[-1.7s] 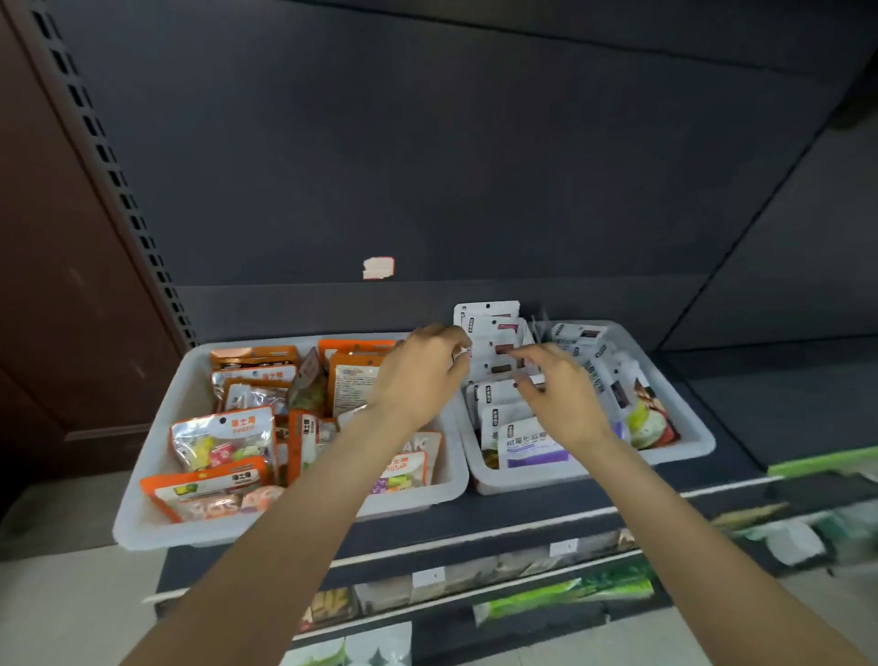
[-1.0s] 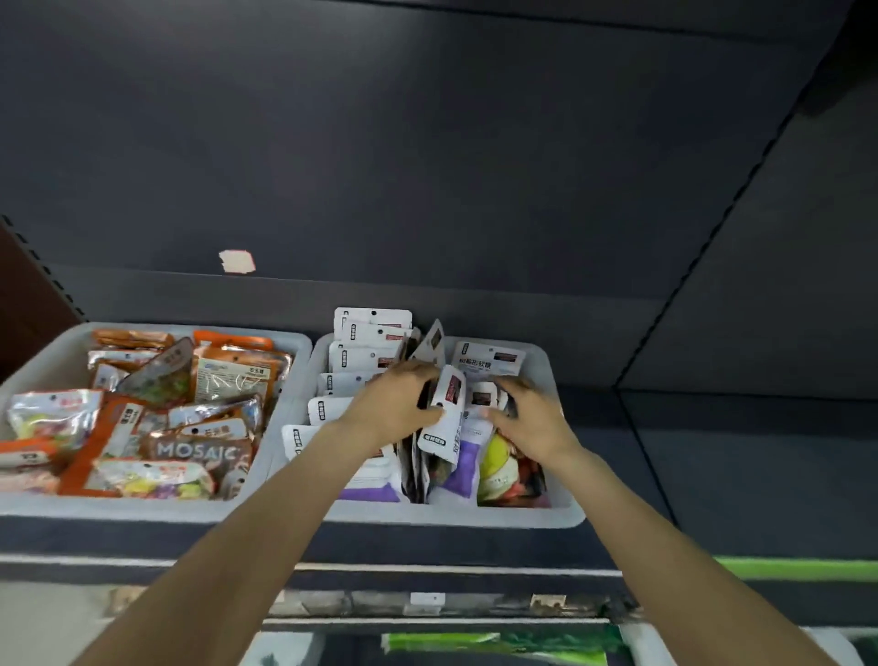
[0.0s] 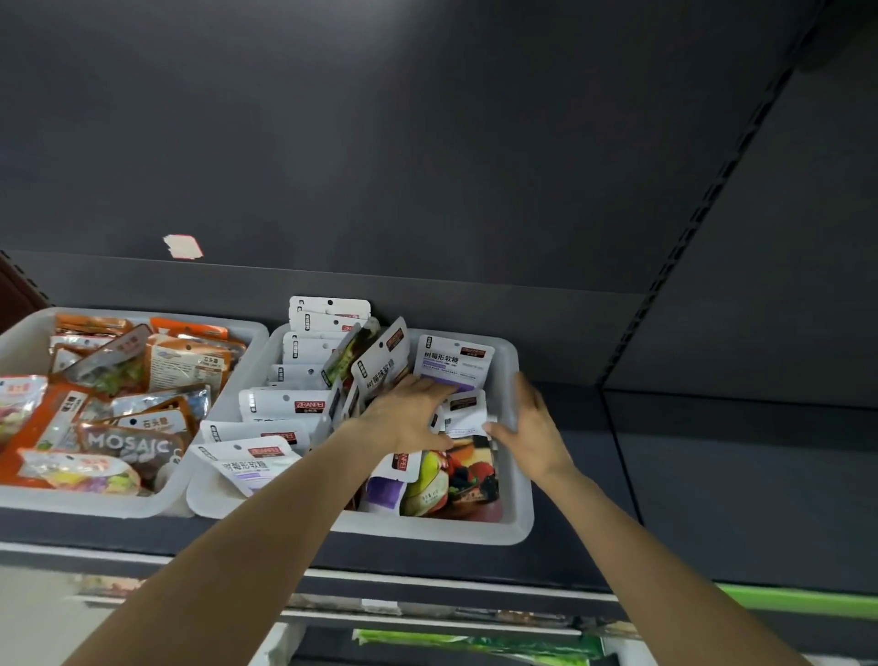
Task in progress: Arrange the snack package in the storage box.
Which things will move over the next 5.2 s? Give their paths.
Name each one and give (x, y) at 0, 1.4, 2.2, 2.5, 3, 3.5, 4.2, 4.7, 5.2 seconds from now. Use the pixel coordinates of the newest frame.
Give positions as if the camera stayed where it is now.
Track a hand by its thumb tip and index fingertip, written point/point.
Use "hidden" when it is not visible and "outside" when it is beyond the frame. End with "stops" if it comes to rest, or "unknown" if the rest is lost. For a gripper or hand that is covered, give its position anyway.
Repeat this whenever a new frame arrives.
white snack package with purple label: (453, 367) (453, 367) (453, 367) (453, 367) (453, 367) (453, 367) (453, 367) (453, 367) (447, 392)
white snack package with strawberry picture: (471, 464) (476, 465) (470, 456) (466, 459) (460, 461) (455, 465) (440, 480) (455, 478) (459, 481)
white snack package with large purple panel: (390, 482) (390, 482) (390, 482) (390, 482) (388, 482) (387, 491) (366, 493) hidden hidden
white snack package with yellow-green cup picture: (429, 482) (429, 482) (429, 482) (429, 482) (417, 483) (417, 492) (404, 491) (408, 482) (409, 486)
left hand: (454, 438)/(460, 380) (483, 449)/(469, 401) (457, 423)/(461, 375) (448, 401)/(460, 376) (445, 427)/(452, 384) (438, 451)/(446, 386) (432, 440)/(430, 401) (427, 400)/(415, 416) (423, 403)/(427, 411)
right hand: (484, 422)/(515, 367) (483, 424)/(517, 367) (469, 426)/(472, 404) (473, 417)/(477, 413) (476, 428)/(472, 379) (460, 434)/(456, 415) (452, 426)/(442, 423) (478, 373)/(478, 336) (461, 372)/(456, 332)

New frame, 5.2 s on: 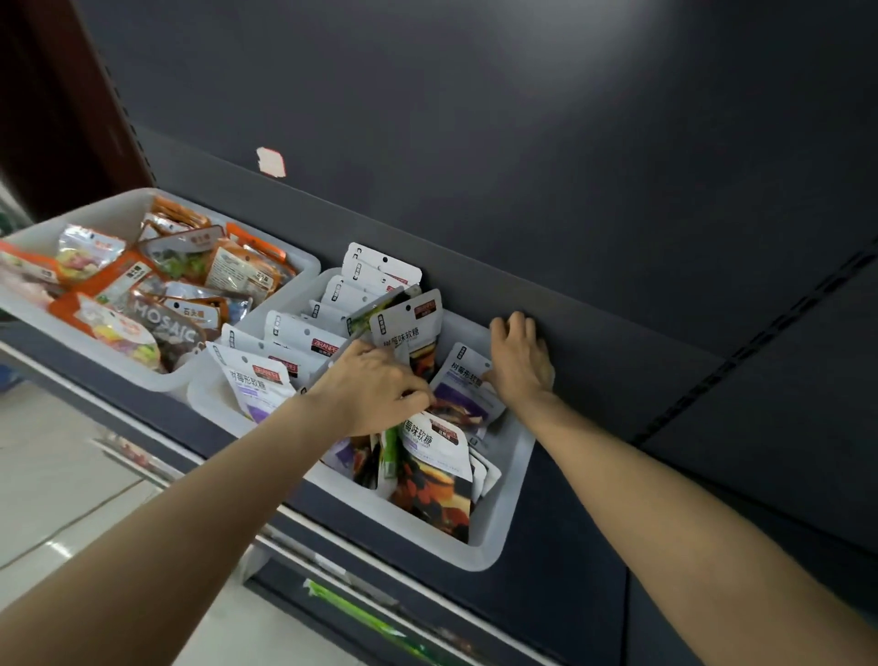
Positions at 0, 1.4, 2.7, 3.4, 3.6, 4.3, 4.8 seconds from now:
white snack package with purple label: (466, 387) (488, 363) (508, 358) (486, 374) (481, 370) (496, 363) (487, 376)
white snack package with large purple panel: hidden hidden (392, 441) (375, 448) (374, 449) (355, 456) (330, 458)
white snack package with yellow-green cup picture: (388, 460) (394, 454) (421, 487) (421, 487) (421, 487) (421, 487) (403, 489)
left hand: (432, 383)/(436, 395) (448, 374)/(449, 375) (439, 367)/(439, 370) (423, 372)/(439, 383) (421, 374)/(441, 384) (395, 388)/(448, 414) (382, 383)/(413, 421)
right hand: (488, 373)/(497, 331) (524, 362)/(510, 349) (550, 362)/(535, 327) (506, 354)/(487, 314) (486, 358)/(479, 313) (544, 334)/(523, 319) (516, 346)/(509, 337)

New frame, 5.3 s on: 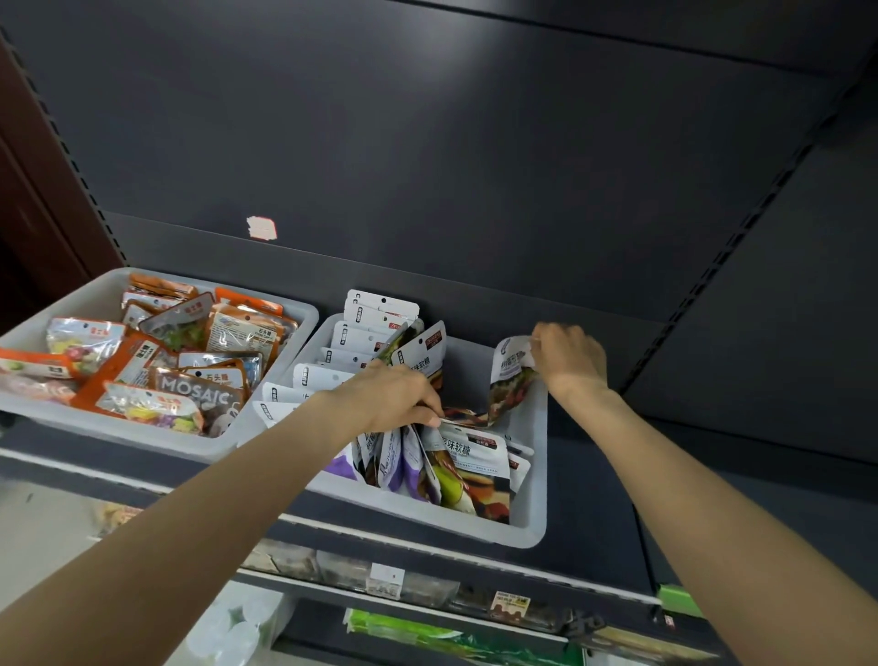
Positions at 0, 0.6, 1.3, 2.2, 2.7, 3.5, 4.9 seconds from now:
white snack package with purple label: (510, 375) (500, 350) (504, 355) (514, 366) (502, 364) hidden hidden
white snack package with strawberry picture: (477, 471) (505, 456) stops
white snack package with mixed berry picture: (423, 353) (435, 347) (443, 325) (459, 313) (467, 306) (519, 346) (523, 348)
white snack package with large purple panel: (413, 463) (442, 450) stops
white snack package with yellow-green cup picture: (449, 483) (477, 479) stops
left hand: (441, 415)/(447, 414) (424, 348)/(418, 348) (427, 322)/(443, 301) (444, 263)/(440, 274) (446, 271)/(448, 281) (480, 357)/(489, 343) (434, 317)/(458, 307)
right hand: (548, 336)/(543, 341) (522, 355)/(527, 373) (523, 366)/(509, 357) (525, 361)/(509, 367) (530, 371)/(507, 377) (546, 360)/(538, 347) (510, 389)/(524, 336)

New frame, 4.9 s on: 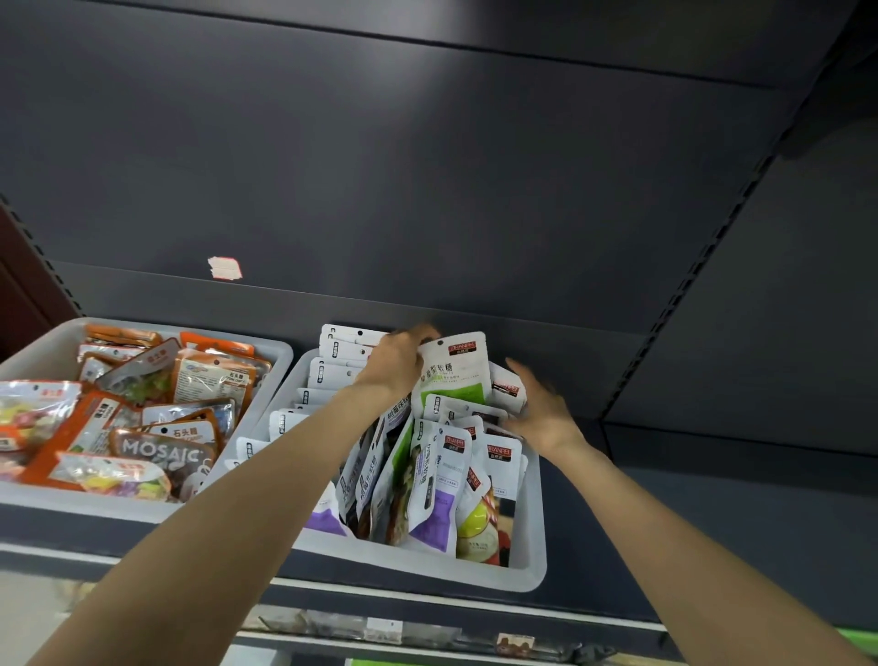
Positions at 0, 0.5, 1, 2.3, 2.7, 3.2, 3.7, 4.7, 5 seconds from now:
white snack package with mixed berry picture: (506, 389) (479, 388) stops
white and green snack package: (454, 371) (459, 387) (438, 396) (430, 427) (460, 424) (438, 423) stops
white and green snack package: hidden hidden hidden hidden hidden (488, 430) (486, 424) (447, 456) (438, 464)
white snack package with large purple panel: (440, 489) (440, 489) (440, 489) (440, 489) (440, 489) (440, 489) (419, 503) (407, 508) (401, 521)
left hand: (413, 350)/(437, 337) (418, 371)/(450, 351) (418, 357)/(438, 328) (458, 372)/(458, 373) (469, 390)/(483, 388) (454, 436)/(474, 389) (432, 458)/(439, 445) (417, 475)/(417, 442) (408, 507)/(422, 477)
right hand: (497, 418)/(507, 360) (493, 431)/(488, 422) (499, 460)/(484, 453) (495, 458)/(488, 453) (507, 454)/(497, 451) (511, 434)/(515, 441) (527, 396)/(530, 402) (432, 464)/(449, 446) (438, 474)/(459, 438)

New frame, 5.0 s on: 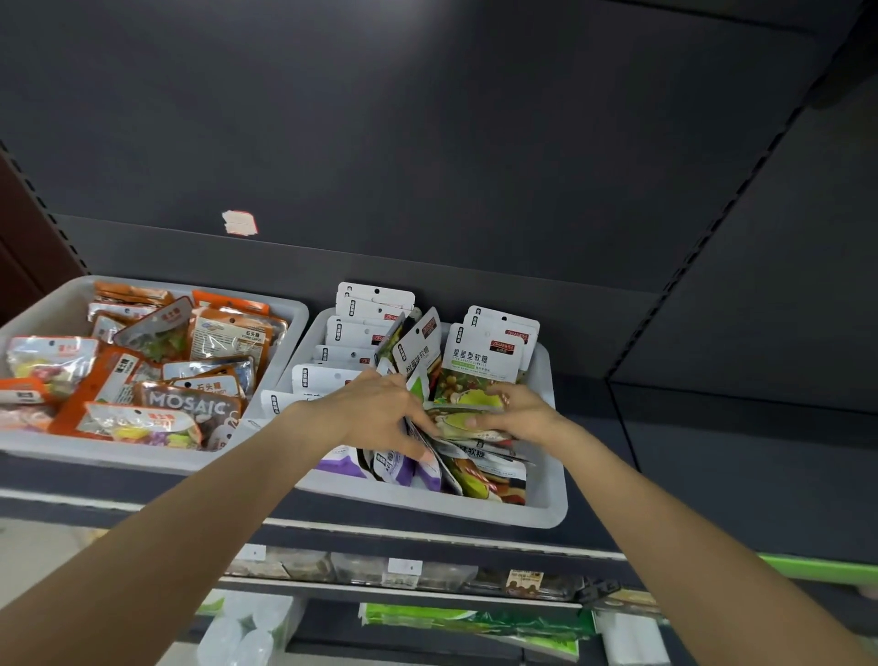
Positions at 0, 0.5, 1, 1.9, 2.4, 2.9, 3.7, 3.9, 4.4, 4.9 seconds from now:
white and green snack package: (466, 411) (486, 348) (497, 362) (485, 386) (498, 369) stops
white and brown chocolate candy package: hidden hidden hidden hidden (487, 417) (495, 382) (500, 393) (491, 394) (477, 382) (487, 394)
left hand: (438, 451)/(447, 426) (445, 456)/(457, 406) (464, 425)/(458, 389) (460, 431)/(460, 405) (447, 442)/(461, 425) (447, 438)/(455, 427) (454, 433)/(452, 427) (454, 433)/(450, 427) (452, 433)/(451, 427) (453, 432)/(454, 419)
right hand: (461, 424)/(478, 393) (498, 369)/(504, 343) (502, 375)/(507, 351) (503, 364)/(500, 349) (507, 421)/(497, 412) (526, 380)/(527, 386) (531, 385)/(512, 344) (525, 376)/(499, 382) (508, 353)/(508, 353) (527, 382)/(501, 361)

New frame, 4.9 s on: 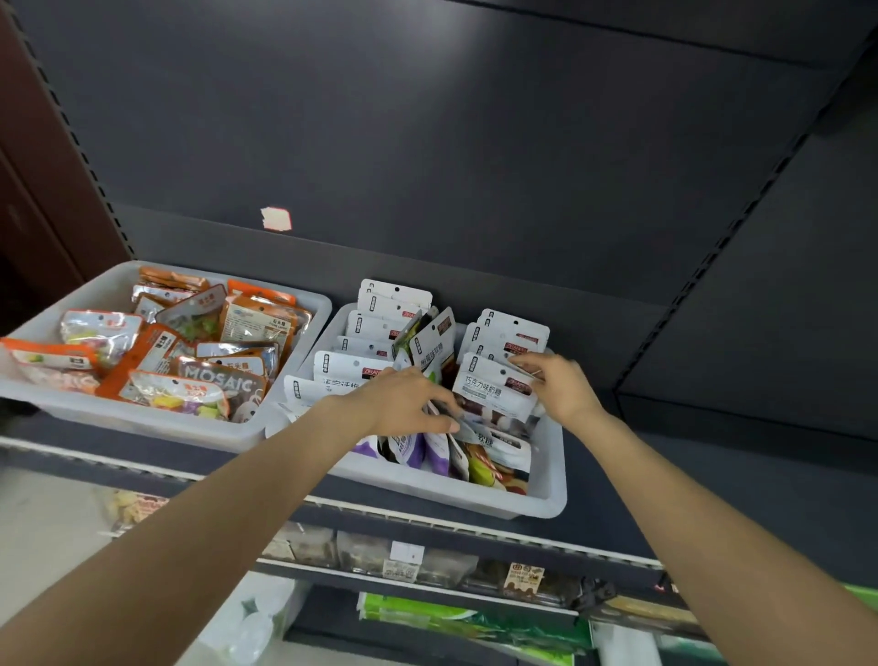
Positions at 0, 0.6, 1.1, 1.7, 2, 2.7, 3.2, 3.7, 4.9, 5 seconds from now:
white snack package with strawberry picture: (501, 453) (506, 436) (515, 435) (511, 446) (511, 441) (506, 456) hidden hidden hidden hidden
white and brown chocolate candy package: (495, 391) (499, 380) (511, 382) (505, 389) (505, 389) (517, 418) (515, 411) (524, 394) (515, 385) (515, 385)
white snack package with large purple panel: (436, 452) (437, 454) (437, 459) hidden hidden hidden (451, 453) (457, 456) (497, 443) (500, 441)
white snack package with yellow-green cup picture: (481, 467) (481, 467) (481, 467) (481, 467) (481, 467) (481, 467) (490, 462) (504, 453) hidden hidden
left hand: (461, 420)/(462, 410) (455, 424)/(455, 394) (460, 425)/(484, 384) (445, 434)/(480, 400) (447, 435)/(494, 391) (448, 437)/(483, 421) (468, 419)/(469, 416) (503, 410)/(510, 402) (484, 391)/(488, 393) (492, 392)/(495, 395)
right hand: (534, 382)/(510, 361) (527, 417)/(512, 412) (533, 385)/(532, 379) (515, 414)/(514, 398) (517, 437)/(511, 419) (524, 407)/(545, 420) (513, 407)/(509, 382) (530, 396)/(519, 398) (520, 403)/(507, 403) (527, 400)/(514, 413)

